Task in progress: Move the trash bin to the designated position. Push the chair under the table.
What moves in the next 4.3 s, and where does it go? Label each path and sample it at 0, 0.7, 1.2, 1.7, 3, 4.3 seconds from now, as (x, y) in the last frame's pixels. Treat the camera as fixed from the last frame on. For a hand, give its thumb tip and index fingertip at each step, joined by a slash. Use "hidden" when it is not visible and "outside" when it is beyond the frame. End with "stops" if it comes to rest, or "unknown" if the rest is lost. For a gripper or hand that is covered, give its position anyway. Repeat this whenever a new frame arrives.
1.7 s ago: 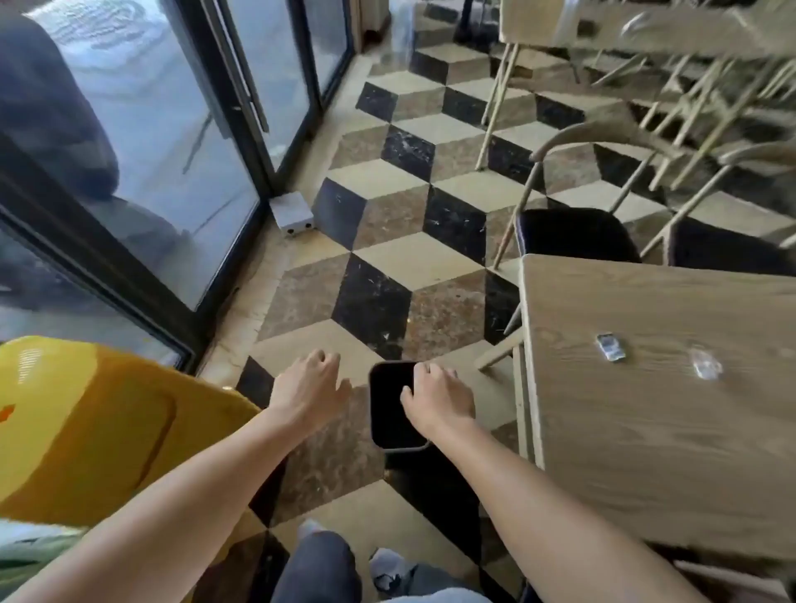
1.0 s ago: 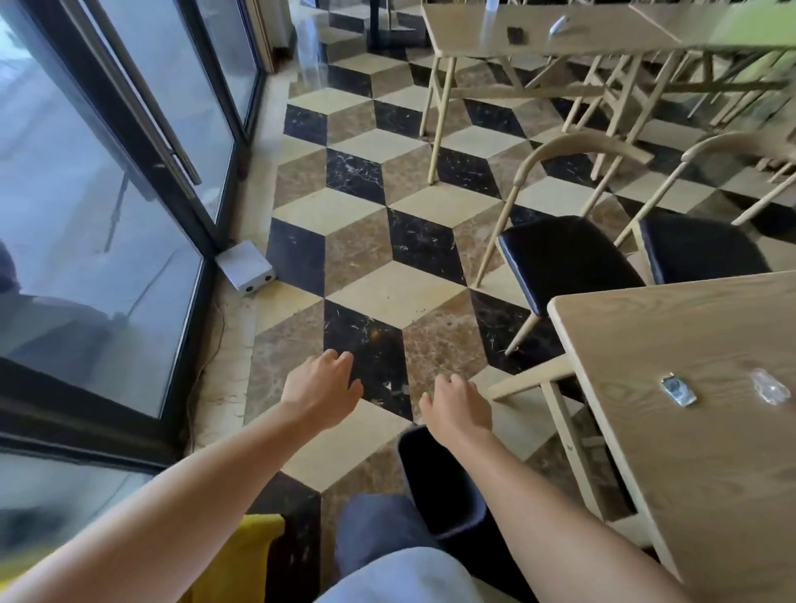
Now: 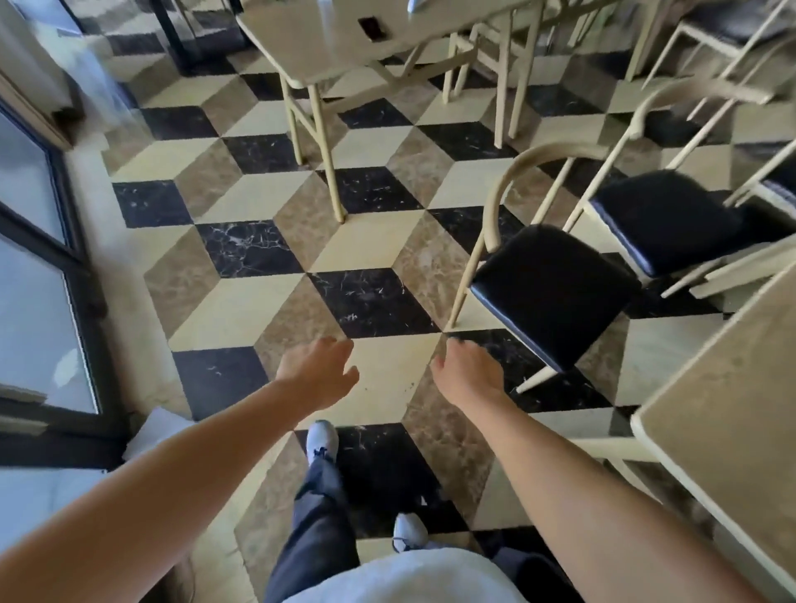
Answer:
wooden chair with black seat: (551, 283) (551, 283) (551, 283) (551, 283) (549, 252) (628, 279)
left hand: (358, 361)/(345, 350) (419, 183)/(424, 178) (477, 133)/(480, 131) (522, 121)/(528, 126) (529, 151)/(545, 162) (605, 193)/(623, 198)
right hand: (440, 349)/(453, 350) (459, 212)/(474, 219) (493, 172)/(506, 183) (503, 165)/(509, 177) (511, 161)/(498, 191) (586, 199)/(574, 224)

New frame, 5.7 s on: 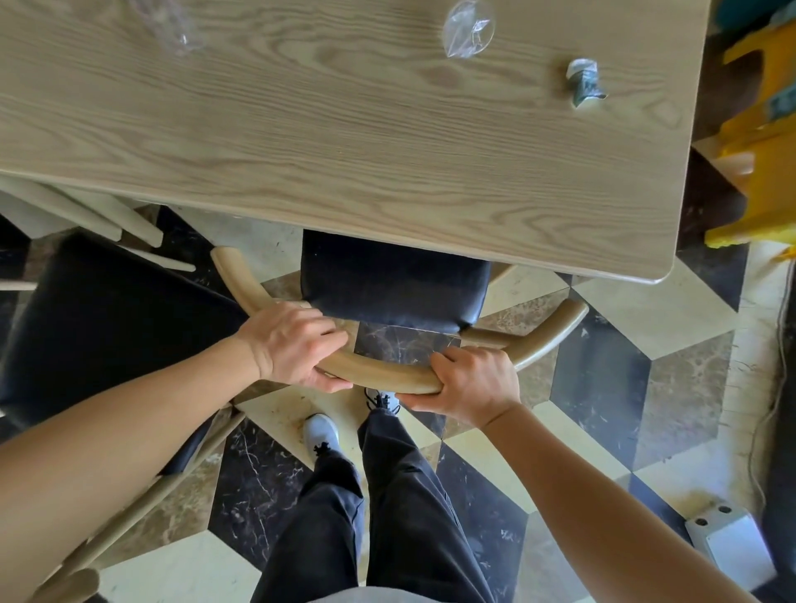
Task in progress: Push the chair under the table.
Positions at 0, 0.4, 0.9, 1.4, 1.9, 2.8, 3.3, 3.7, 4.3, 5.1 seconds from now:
wooden chair with black seat: (396, 296) (395, 295) (397, 294) (398, 287) (384, 278) stops
wooden chair with black seat: (112, 342) (112, 342) (112, 342) (112, 342) (112, 342) (112, 342) (112, 342) (124, 366) (117, 377) (123, 362)
left hand: (351, 375)/(322, 343) (351, 375)/(323, 340) (354, 376)/(321, 343) (354, 378)/(323, 340) (124, 544)/(118, 527) outside outside outside outside outside
right hand: (401, 389)/(444, 379) (400, 386)/(439, 376) (402, 387)/(443, 379) (397, 394)/(436, 370) (361, 455)/(386, 426) outside outside outside outside outside

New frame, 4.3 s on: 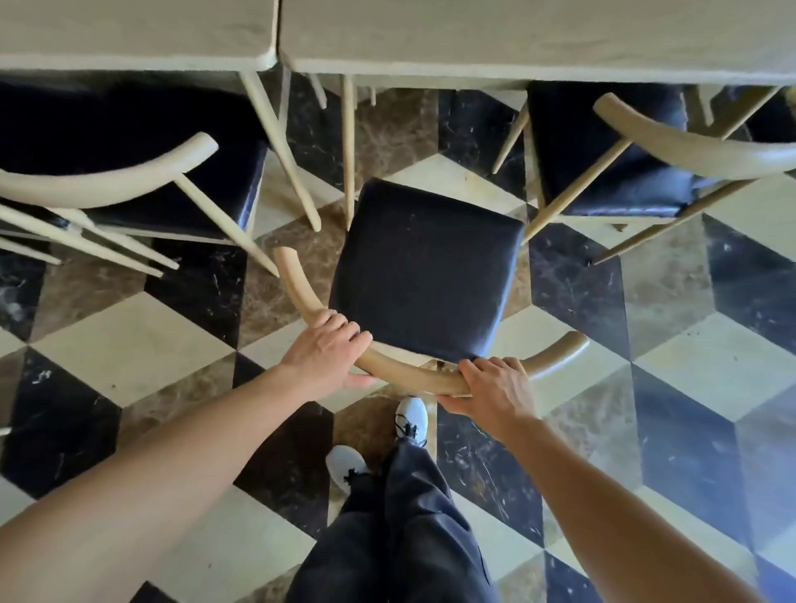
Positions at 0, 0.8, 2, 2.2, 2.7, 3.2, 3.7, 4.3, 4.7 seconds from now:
wooden chair with black seat: (423, 283) (430, 268) (435, 196) (432, 190) (430, 183) (434, 176) (438, 173) (449, 152) (449, 152)
left hand: (377, 373)/(363, 337) (387, 346)/(366, 317) (406, 225)/(383, 205) (411, 210)/(384, 193) (426, 185)/(393, 174) (438, 166)/(405, 158) (422, 167)/(415, 153) (423, 93)/(410, 102) (562, 100)/(544, 95)
right hand: (441, 394)/(465, 380) (450, 361)/(479, 354) (464, 242)/(488, 237) (469, 226)/(490, 222) (485, 190)/(504, 187) (493, 179)/(509, 174) (494, 175)/(505, 167) (550, 152)/(552, 167) (680, 177)/(676, 185)

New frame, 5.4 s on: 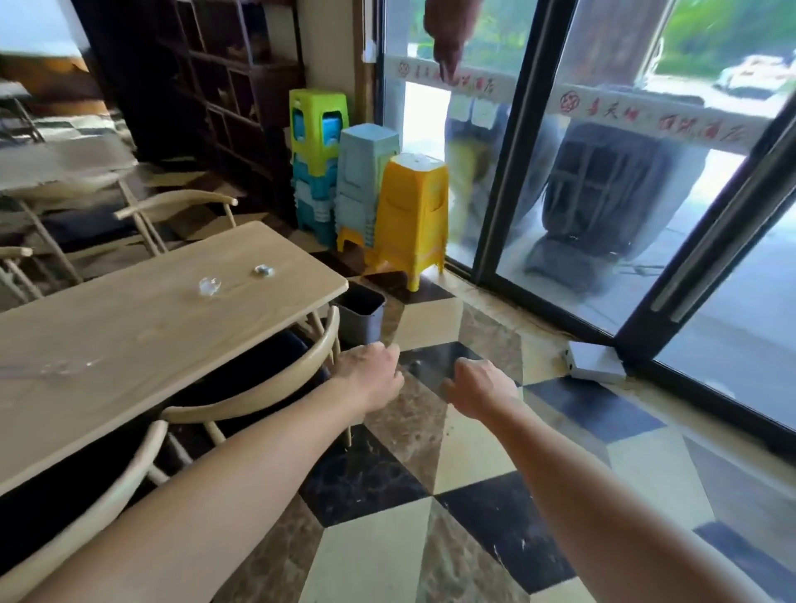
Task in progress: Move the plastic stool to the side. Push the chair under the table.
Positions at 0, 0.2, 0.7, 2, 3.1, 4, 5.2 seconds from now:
left hand: (402, 367)/(391, 362) (408, 333)/(398, 327) (387, 254)/(382, 251) (406, 172)/(401, 174) (321, 148)/(317, 151) (216, 155)/(213, 160) (203, 185)/(206, 192)
right hand: (447, 375)/(452, 383) (452, 346)/(458, 354) (438, 260)/(444, 268) (435, 168)/(440, 167) (336, 141)/(334, 144) (221, 141)/(218, 146) (169, 179)/(162, 183)

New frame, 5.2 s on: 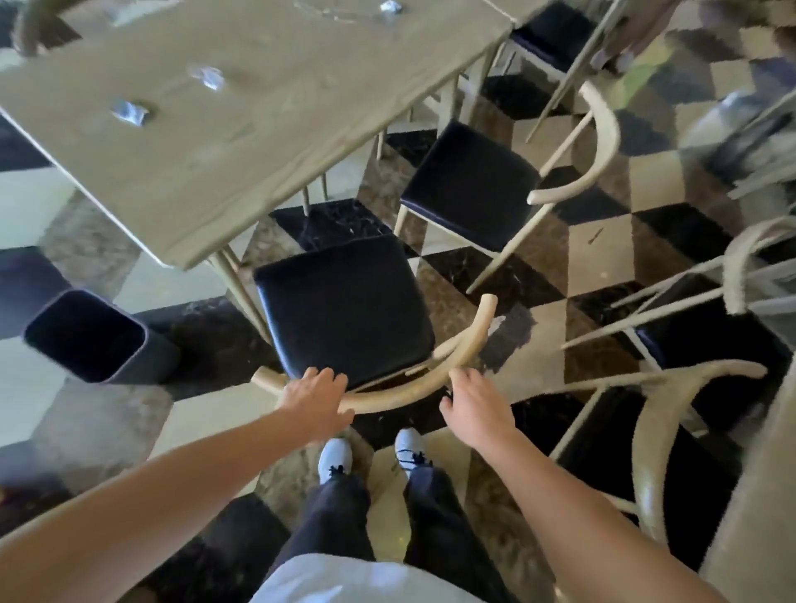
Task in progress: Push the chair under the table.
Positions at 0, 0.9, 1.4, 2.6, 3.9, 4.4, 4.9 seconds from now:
wooden chair with black seat: (348, 317) (353, 322) (351, 306) (322, 268) (330, 259) (323, 257) (308, 245)
left hand: (354, 406)/(341, 388) (371, 411)/(347, 398) (381, 372)/(353, 370) (348, 282)/(318, 289) (361, 248)/(335, 264) (360, 253)/(338, 258) (422, 193)/(415, 199)
right hand: (441, 393)/(451, 376) (424, 389)/(432, 372) (426, 356)/(428, 339) (389, 254)/(391, 249) (394, 217)/(392, 214) (398, 220)/(392, 209) (493, 187)/(493, 186)

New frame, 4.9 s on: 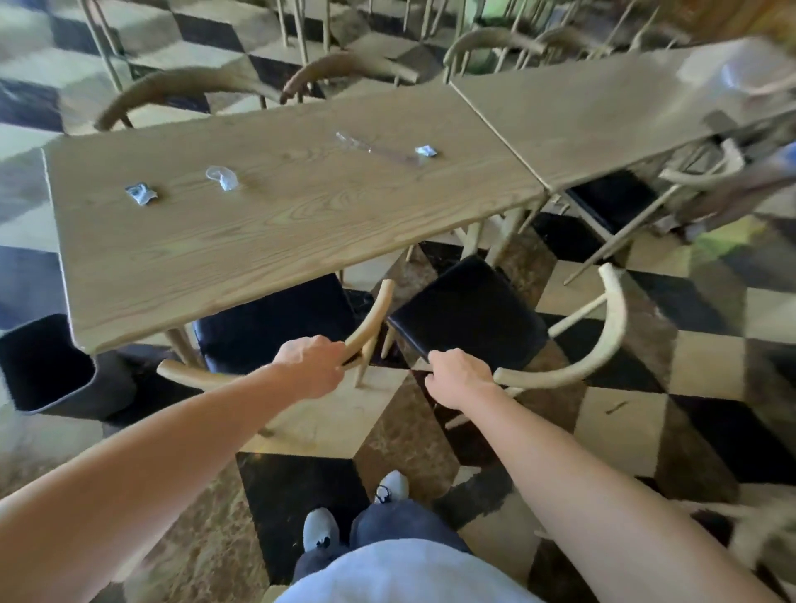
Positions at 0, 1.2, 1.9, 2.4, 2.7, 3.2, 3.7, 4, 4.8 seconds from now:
wooden chair with black seat: (479, 321) (479, 321) (477, 323) (478, 332) (476, 334) (474, 334) (463, 326) (459, 324) (441, 299)
left hand: (339, 358)/(335, 359) (592, 391)/(585, 375) (580, 336)/(563, 325) (593, 371)/(571, 365) (591, 379)/(564, 377) (589, 367)/(556, 371) (562, 359)/(533, 360) (551, 360)/(522, 361) (505, 321)/(485, 317)
right hand: (427, 372)/(432, 368) (649, 401)/(652, 397) (621, 342)/(617, 324) (623, 347)/(608, 333) (618, 349)/(600, 335) (613, 348)/(598, 339) (588, 351)/(580, 338) (580, 346)/(572, 337) (539, 305)/(535, 303)

